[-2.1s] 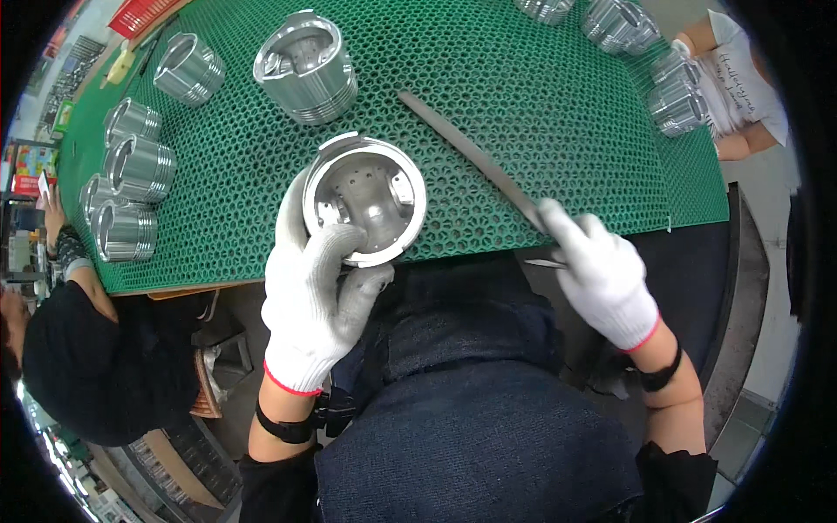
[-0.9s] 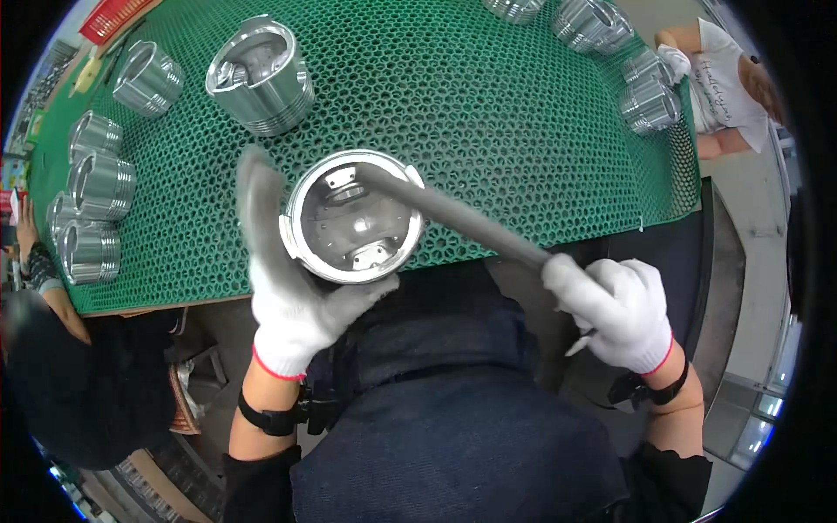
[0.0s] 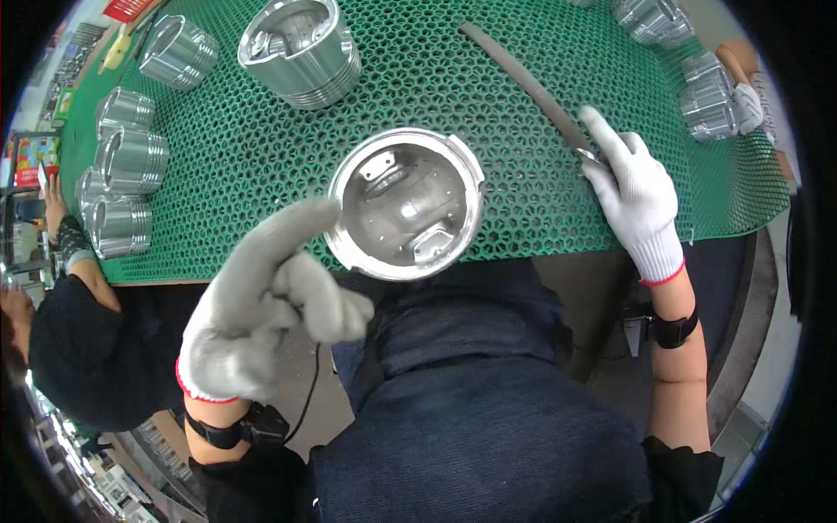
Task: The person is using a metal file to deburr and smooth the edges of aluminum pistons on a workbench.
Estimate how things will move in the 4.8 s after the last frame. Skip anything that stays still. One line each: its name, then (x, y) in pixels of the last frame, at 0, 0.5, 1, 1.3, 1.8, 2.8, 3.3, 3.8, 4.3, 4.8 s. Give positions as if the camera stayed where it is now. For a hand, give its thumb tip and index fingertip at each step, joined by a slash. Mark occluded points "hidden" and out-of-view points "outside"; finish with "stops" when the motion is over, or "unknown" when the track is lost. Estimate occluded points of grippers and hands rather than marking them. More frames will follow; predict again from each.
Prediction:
small metal deburring blade: (588, 156) (593, 167) (588, 162) hidden hidden hidden (530, 171) (552, 162) stops
aluminum piston: (404, 204) (369, 199) (175, 102) stops
aluminum piston: (301, 50) (301, 50) (305, 44) (332, 170) (352, 186) (347, 148) (372, 182) (376, 196) (376, 196) (365, 183)
left hand: (282, 365)/(329, 212) (299, 276)/(312, 252) (276, 89)/(259, 55) (307, 174)/(304, 163) (319, 195)/(304, 190) (331, 194)/(314, 176) (335, 260)/(353, 231) (370, 103)/(410, 51) (349, 372)/(309, 222) (308, 230)/(352, 199)
right hand: (592, 164)/(580, 113) (593, 169)/(587, 125) (593, 167)/(584, 123) (579, 208)/(547, 161) (470, 176)/(424, 152) (496, 163)/(448, 141) (547, 188)/(509, 174) (556, 175)/(524, 157) stops

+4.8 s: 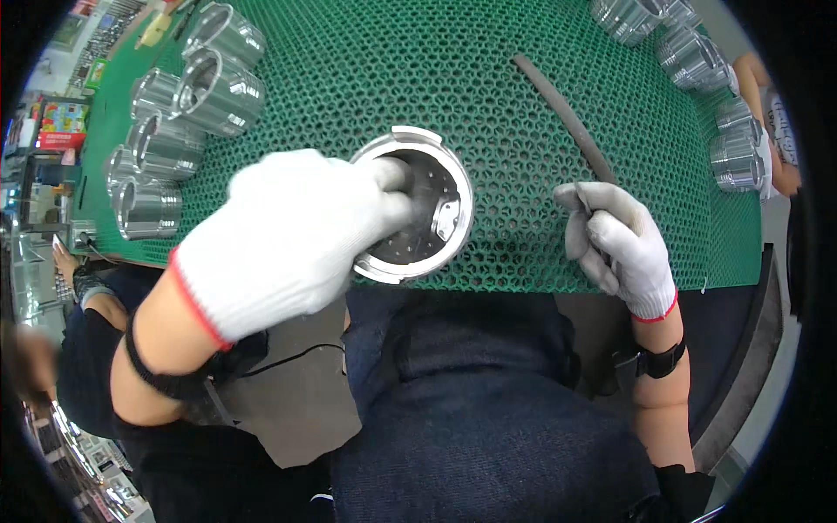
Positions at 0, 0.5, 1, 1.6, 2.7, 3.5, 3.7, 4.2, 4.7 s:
small metal deburring blade: (583, 204) (592, 191) hidden hidden hidden (578, 277) (523, 267) (533, 250) (541, 235)
aluminum piston: (408, 205) (213, 260) (113, 210) hidden (107, 211) (107, 211) (107, 211) (107, 211) hidden
aluminum piston: (738, 162) (738, 162) (738, 162) (738, 162) (719, 180) (409, 143) (411, 142) (394, 205) (366, 244)
aluminum piston: (735, 118) (735, 118) (735, 118) (735, 118) (727, 101) (357, 59) stops
left hand: (346, 243)/(392, 219) (247, 306)/(228, 284) (131, 218)/(120, 208) (270, 238)/(262, 212) (327, 226)/(316, 205) (356, 246)/(351, 181) (406, 213)/(409, 186) (354, 188)/(349, 177) (415, 316)/(358, 279)
right hand: (590, 219)/(555, 198) (602, 201)/(574, 182) (596, 194)/(571, 174) (752, 186)/(749, 168) (735, 162)/(728, 132) (600, 288)/(570, 240) (568, 282)/(534, 262) (510, 205)/(462, 176) (559, 251)/(526, 235)

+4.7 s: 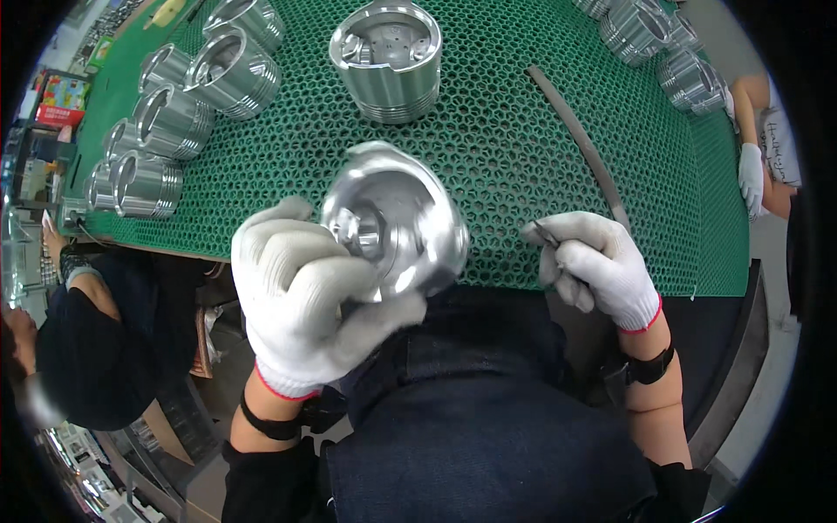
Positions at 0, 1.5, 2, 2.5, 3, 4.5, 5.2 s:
small metal deburring blade: (545, 235) (610, 222) (611, 221) (617, 224) (621, 227) (606, 208) hidden
aluminum piston: (392, 225) (440, 213) (442, 208) (440, 207) (435, 205) (215, 182) (190, 163)
left hand: (431, 303)/(381, 261) (429, 116)/(484, 84) (365, 192)/(410, 170) (375, 207)/(447, 189) (331, 207)/(368, 168) (249, 224)/(224, 207) (514, 416)/(528, 386)
right hand: (563, 250)/(531, 235) (609, 237)/(580, 209) (615, 242)/(579, 213) (616, 241)/(582, 215) (623, 246)/(588, 218) (612, 214)/(585, 196) (602, 192)/(579, 172)

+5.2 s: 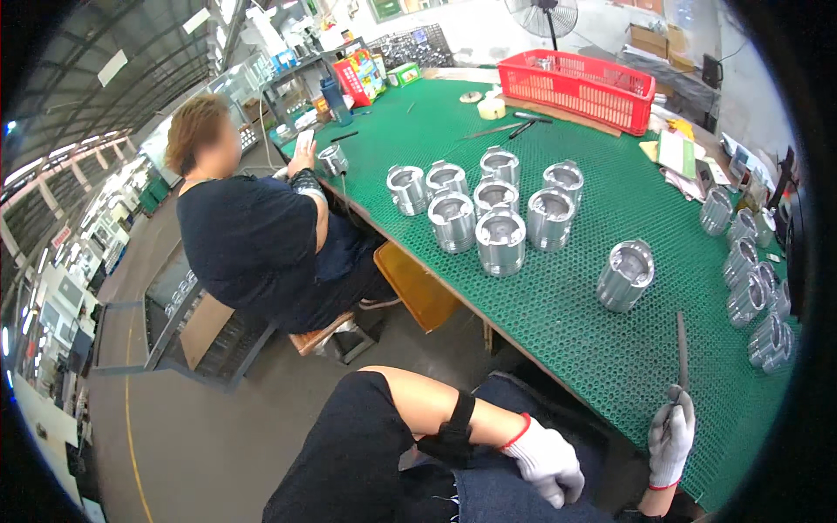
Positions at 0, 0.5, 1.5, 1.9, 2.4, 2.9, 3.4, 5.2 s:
small metal deburring blade: hidden hidden (632, 343) (602, 390) (611, 392) (618, 393) (662, 403) (656, 395)
aluminum piston: (625, 276) (625, 276) (611, 335) (599, 353) (620, 340) (608, 344) (609, 355) (609, 355)
left hand: (553, 510)/(569, 501) (590, 337)/(631, 305) (612, 308)/(613, 304) (571, 399)/(592, 383) (606, 388)/(612, 352) (587, 387)/(605, 369) (623, 323)/(657, 312) (571, 397)/(596, 375)
right hand: (678, 402)/(672, 388) (662, 408)/(650, 388) (644, 368)/(640, 343) (609, 409)/(604, 384) (666, 404)/(653, 384) (626, 401)/(621, 382) (660, 412)/(648, 399) (659, 402)/(647, 391)

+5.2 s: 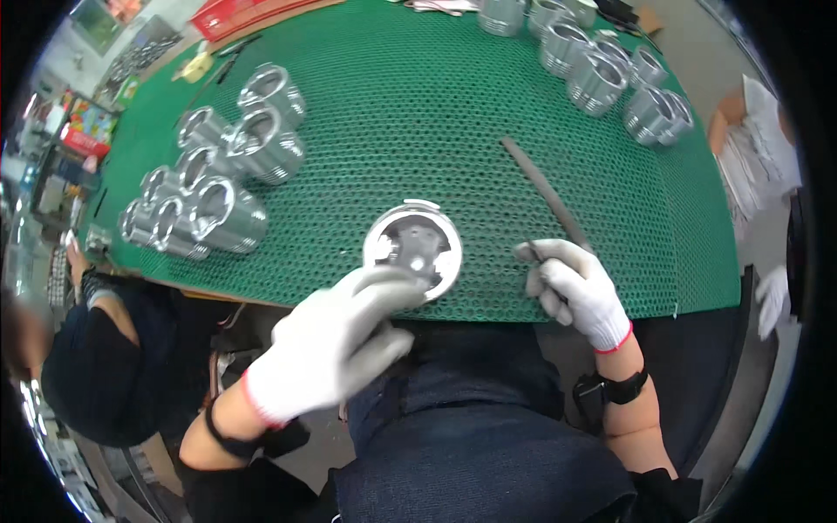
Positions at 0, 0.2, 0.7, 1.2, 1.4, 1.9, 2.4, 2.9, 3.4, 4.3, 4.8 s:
small metal deburring blade: (536, 254) (532, 254) (520, 256) (507, 257) hidden hidden hidden hidden hidden hidden hidden
aluminum piston: (413, 251) (416, 253) (154, 272) (156, 254) stops
aluminum piston: (649, 115) (649, 115) (649, 115) (649, 115) (649, 115) (643, 118) (618, 159) (422, 213) (393, 231) (391, 266) (380, 272)
aluminum piston: (675, 118) (675, 118) (675, 118) (675, 118) (675, 118) (674, 120) (650, 115) (418, 145) stops
left hand: (409, 348)/(422, 302) (403, 323)/(407, 291) (173, 289)/(160, 285) unknown
right hand: (545, 263)/(521, 252) (551, 259)/(529, 249) (564, 252)/(546, 243) (519, 272)/(499, 255) (568, 268)/(557, 245) (667, 110)/(661, 111) (641, 152)/(636, 145) (467, 183)/(464, 147) (569, 267)/(567, 241) (575, 256)/(574, 237) (570, 265)/(567, 243)

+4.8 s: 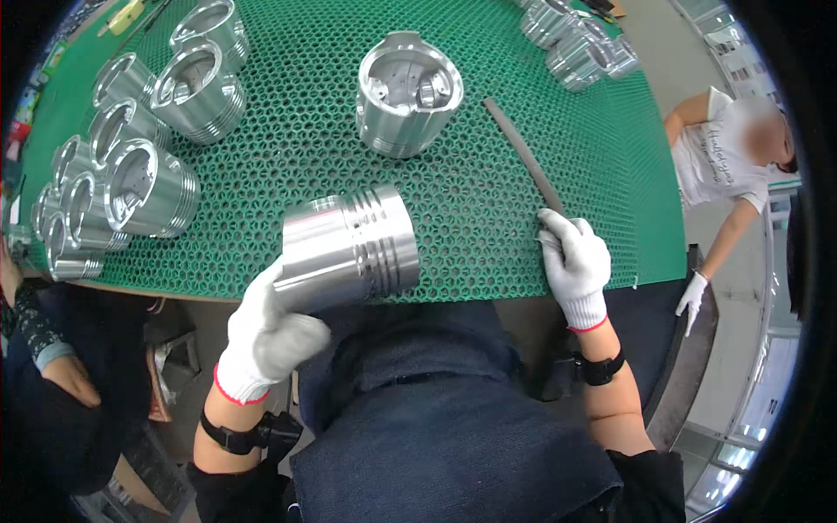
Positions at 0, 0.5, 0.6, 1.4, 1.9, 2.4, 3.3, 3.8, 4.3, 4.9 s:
small metal deburring blade: hidden (533, 243) (527, 241) (499, 253) (477, 261) (500, 251) (537, 235) stops
aluminum piston: (348, 248) (446, 233) (433, 227) (368, 228) (378, 248) (387, 216) (426, 260) (426, 260) (397, 223) (333, 21)
left hand: (328, 307)/(323, 251) (412, 306)/(446, 238) (389, 285)/(429, 224) (337, 232)/(337, 210) (424, 329)/(381, 300) (368, 289)/(370, 264) (453, 169)/(497, 149) (338, 363)/(363, 271) (363, 294)/(383, 255) (350, 64)/(359, 11)
right hand: (543, 236)/(542, 215) (529, 246)/(535, 220) (531, 248)/(535, 220) (476, 236)/(449, 208) (503, 273)/(471, 260) (491, 258)/(465, 232) (540, 248)/(511, 231) stops

